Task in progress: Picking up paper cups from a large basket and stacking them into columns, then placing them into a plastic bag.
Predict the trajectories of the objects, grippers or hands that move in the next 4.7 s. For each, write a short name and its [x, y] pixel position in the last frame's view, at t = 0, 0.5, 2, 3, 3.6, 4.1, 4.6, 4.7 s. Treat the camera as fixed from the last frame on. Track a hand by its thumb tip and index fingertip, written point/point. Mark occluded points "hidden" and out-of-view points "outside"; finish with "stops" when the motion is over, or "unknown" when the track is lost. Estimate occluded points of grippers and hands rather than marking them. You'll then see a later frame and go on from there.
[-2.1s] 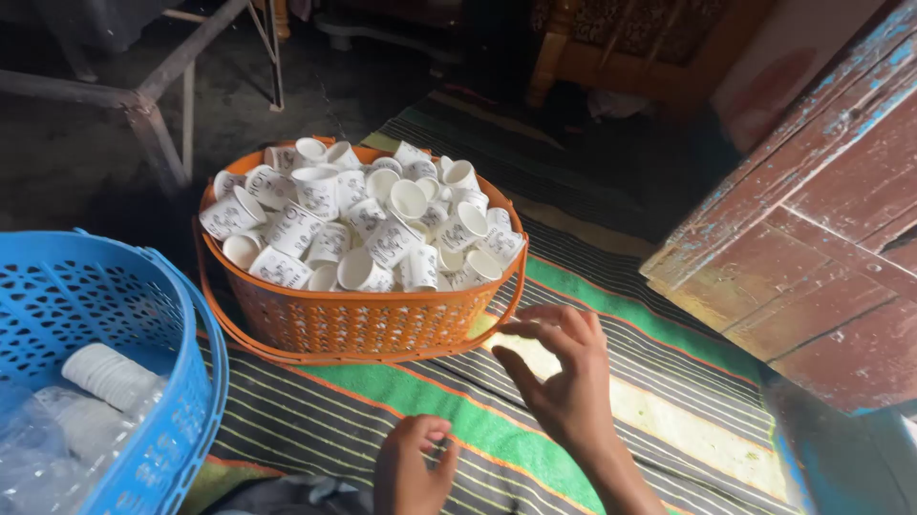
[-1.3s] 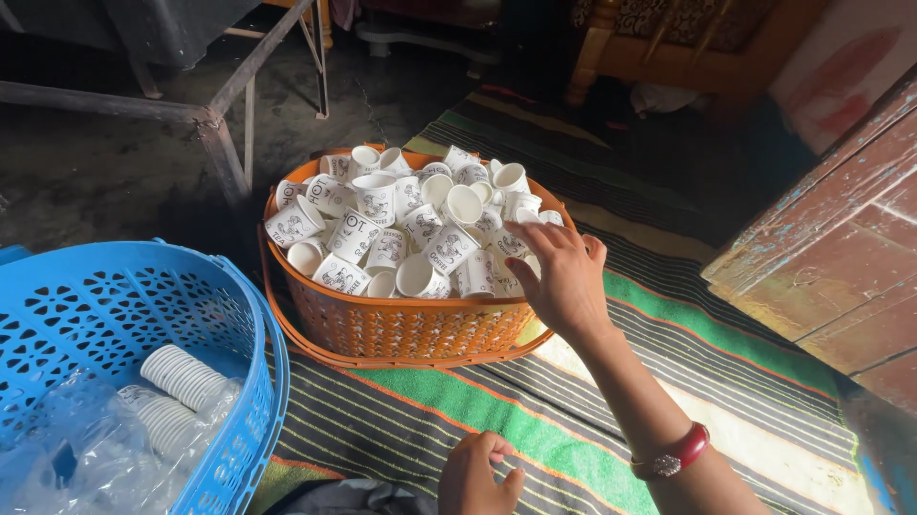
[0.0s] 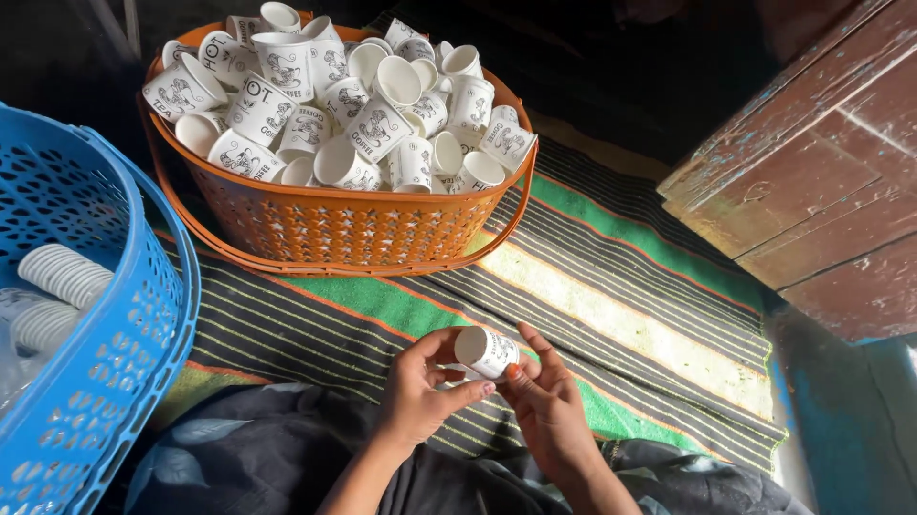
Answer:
stack of white printed paper cups: [487, 352] [440, 333] [450, 328] [476, 337] [456, 333] stops
white printed paper cup: [378, 129] [378, 129] [544, 323] [485, 335] hidden hidden hidden hidden
left hand: [490, 386]/[478, 335] [447, 341]/[437, 319] [444, 337]/[429, 317] [465, 352]/[463, 317] [453, 340]/[445, 310] [444, 342]/[437, 308] [447, 341]/[442, 309] [451, 343]/[445, 311]
right hand: [513, 369]/[520, 326] [495, 278]/[516, 257] [535, 348]/[578, 284] [480, 364]/[502, 310] [552, 311]/[589, 214] [522, 345]/[531, 304] [587, 424]/[593, 378] [609, 451]/[616, 404]

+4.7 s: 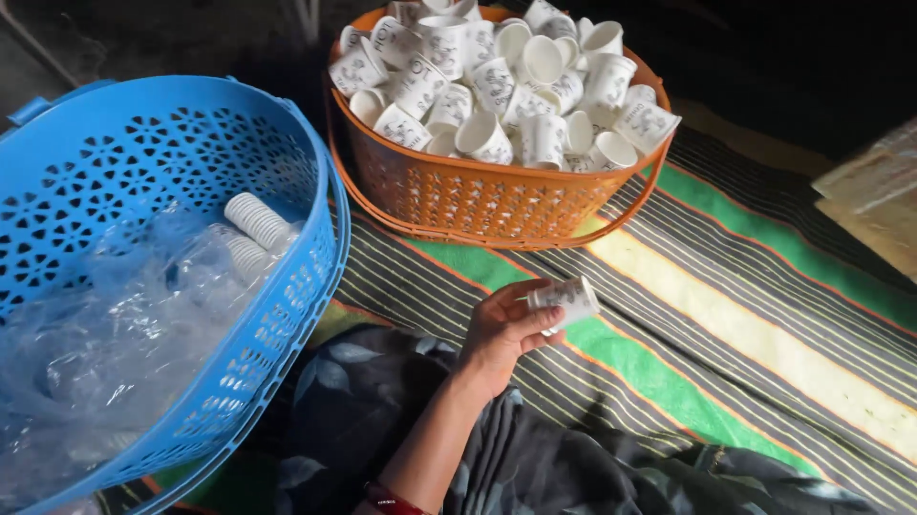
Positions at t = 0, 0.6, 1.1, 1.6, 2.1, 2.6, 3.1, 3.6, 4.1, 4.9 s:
stack of white printed paper cups: [563, 303] [583, 307] [561, 302] [546, 299] [541, 296] [542, 300] [536, 319] [512, 332] [559, 320] [550, 307]
white printed paper cup: [648, 126] [648, 126] [648, 126] [648, 126] [672, 119] [707, 248] [654, 298] [599, 290] [662, 355] [597, 296]
left hand: [555, 317]/[551, 287] [557, 308]/[549, 289] [550, 320]/[543, 290] [539, 312]/[530, 291] [531, 312]/[525, 291] [529, 310]/[523, 287] [528, 326]/[524, 303] [504, 337]/[517, 313] [533, 313]/[545, 295] [522, 318]/[534, 298]

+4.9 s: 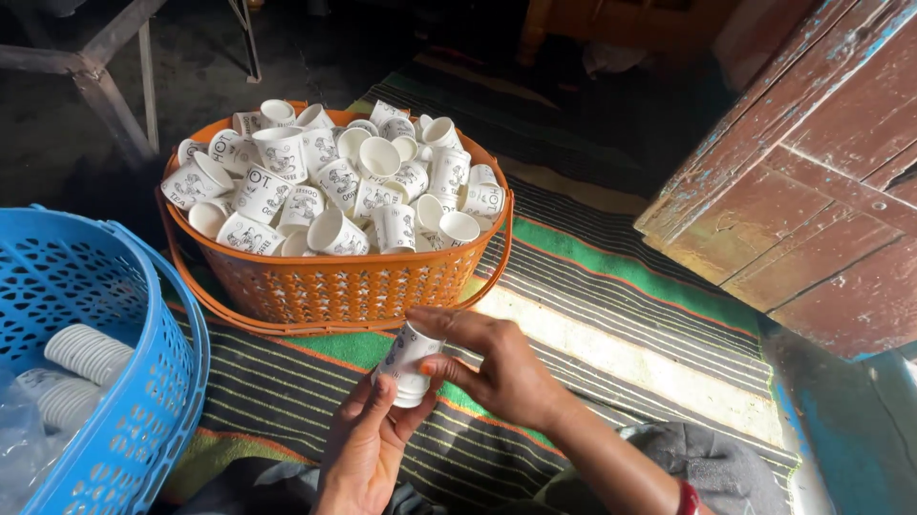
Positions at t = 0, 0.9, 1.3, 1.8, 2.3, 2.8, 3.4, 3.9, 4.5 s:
white printed paper cup: [457, 229] [465, 223] [478, 227] [448, 311] [443, 323] [413, 352] hidden hidden hidden
white printed paper cup: [396, 229] [396, 229] [396, 229] [396, 229] [396, 229] [396, 229] [393, 225] [414, 222] [434, 272]
right hand: [423, 371]/[413, 316] [449, 242]/[467, 239] [475, 255]/[495, 203] [443, 340]/[443, 276] [438, 352]/[444, 296] [425, 368]/[421, 312] [372, 242]/[421, 219] [411, 246]/[443, 212] [445, 295]/[471, 238]

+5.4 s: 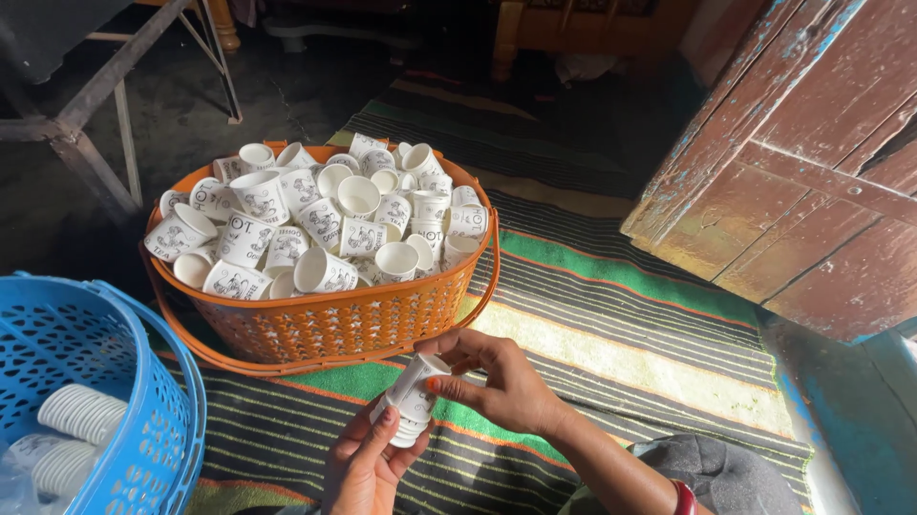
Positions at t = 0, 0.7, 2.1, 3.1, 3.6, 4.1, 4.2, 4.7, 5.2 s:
stack of white printed paper cups: [404, 409] [403, 406] [383, 394] [399, 405] stops
white printed paper cup: [396, 262] [396, 262] [421, 254] [445, 354] [411, 388] hidden hidden hidden hidden
white printed paper cup: [467, 220] [467, 220] [467, 220] [467, 220] [467, 220] [467, 220] [465, 224] [453, 225] [446, 239]
left hand: [389, 411]/[398, 391] [393, 416]/[402, 395] [364, 410]/[377, 387] [386, 419]/[398, 401] [388, 423]/[399, 395] stops
right hand: [432, 386]/[425, 355] [414, 395]/[406, 360] [394, 277]/[426, 229] [439, 368]/[453, 332] [413, 411]/[409, 359] [440, 262]/[456, 231] [453, 245]/[457, 203] [468, 245]/[451, 202] [427, 272]/[447, 198]

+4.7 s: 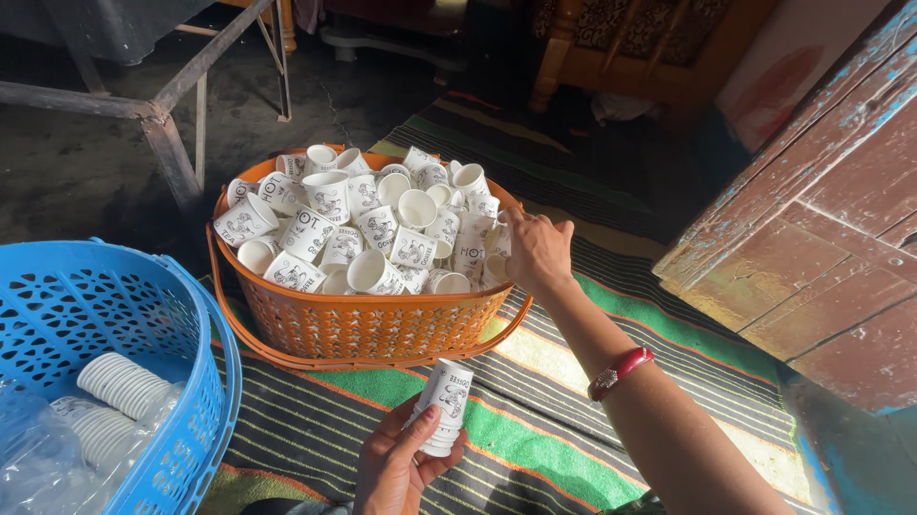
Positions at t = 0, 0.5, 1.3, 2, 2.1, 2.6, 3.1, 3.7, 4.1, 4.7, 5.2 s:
white printed paper cup: [500, 240] [503, 252] [444, 387] hidden hidden hidden hidden hidden hidden hidden hidden
white printed paper cup: [374, 273] [374, 273] [374, 273] [375, 274] [378, 273] [483, 339] [500, 363] [453, 400] hidden hidden hidden
white printed paper cup: [413, 248] [413, 248] [413, 248] [413, 248] [413, 248] [413, 248] [413, 248] [413, 248] [413, 248] [412, 250] [477, 325]
left hand: [432, 412]/[437, 394] [431, 409]/[433, 391] [415, 406]/[424, 379] [414, 408]/[418, 389] [413, 408]/[417, 389] [417, 409]/[421, 389] [425, 412]/[429, 395] [435, 415]/[436, 398] [435, 413]/[432, 399] [433, 414]/[433, 401] [427, 411]/[425, 398]
right hand: [517, 260]/[506, 218] [489, 277]/[516, 213] [443, 419]/[449, 367] [383, 297]/[379, 275] [384, 300]/[386, 288] [478, 368]/[490, 316] [496, 384]/[518, 342] [455, 428]/[462, 376] [452, 321]/[472, 289] [408, 273]/[425, 238] [481, 334]/[492, 289]

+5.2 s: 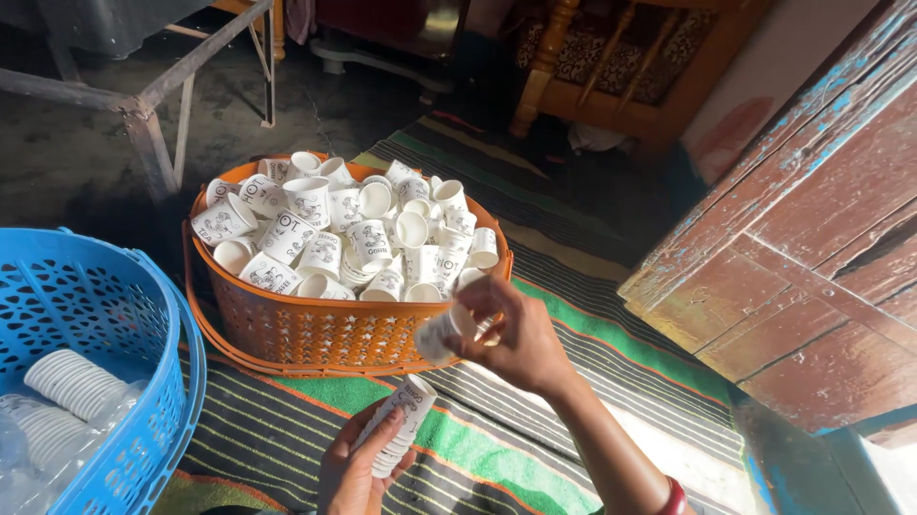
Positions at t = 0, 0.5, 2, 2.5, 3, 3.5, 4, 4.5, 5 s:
white printed paper cup: [446, 332] [416, 409] hidden hidden hidden hidden hidden hidden hidden
white printed paper cup: [411, 230] [411, 230] [427, 221] [466, 321] [455, 368] [433, 385] [420, 403] hidden hidden
right hand: [449, 341]/[462, 298] [435, 402]/[418, 365] [433, 211]/[440, 167] [458, 326]/[467, 292] [452, 364]/[472, 350] [430, 382]/[439, 365] [407, 416]/[432, 396] [416, 285]/[450, 278] [385, 278]/[442, 257]

